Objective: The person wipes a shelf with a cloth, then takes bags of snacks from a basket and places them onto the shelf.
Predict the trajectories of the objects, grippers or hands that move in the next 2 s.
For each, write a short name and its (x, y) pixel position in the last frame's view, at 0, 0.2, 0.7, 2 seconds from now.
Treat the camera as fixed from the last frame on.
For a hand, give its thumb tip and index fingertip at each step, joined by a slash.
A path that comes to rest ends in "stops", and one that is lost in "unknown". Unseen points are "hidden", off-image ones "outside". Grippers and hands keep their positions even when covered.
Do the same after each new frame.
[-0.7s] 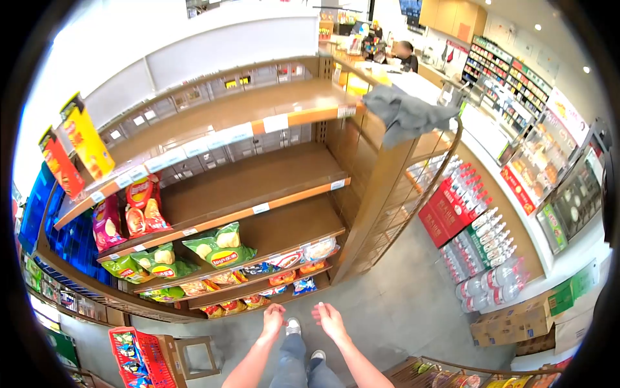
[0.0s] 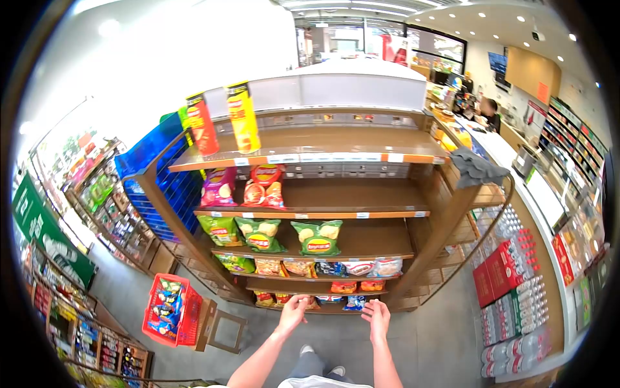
left hand: (305, 299)/(309, 298) (291, 301)/(296, 304) (230, 295)/(236, 294) (166, 335)/(174, 330)
right hand: (376, 300)/(370, 302) (359, 296)/(355, 297) (281, 278)/(281, 279) (180, 284)/(182, 285)

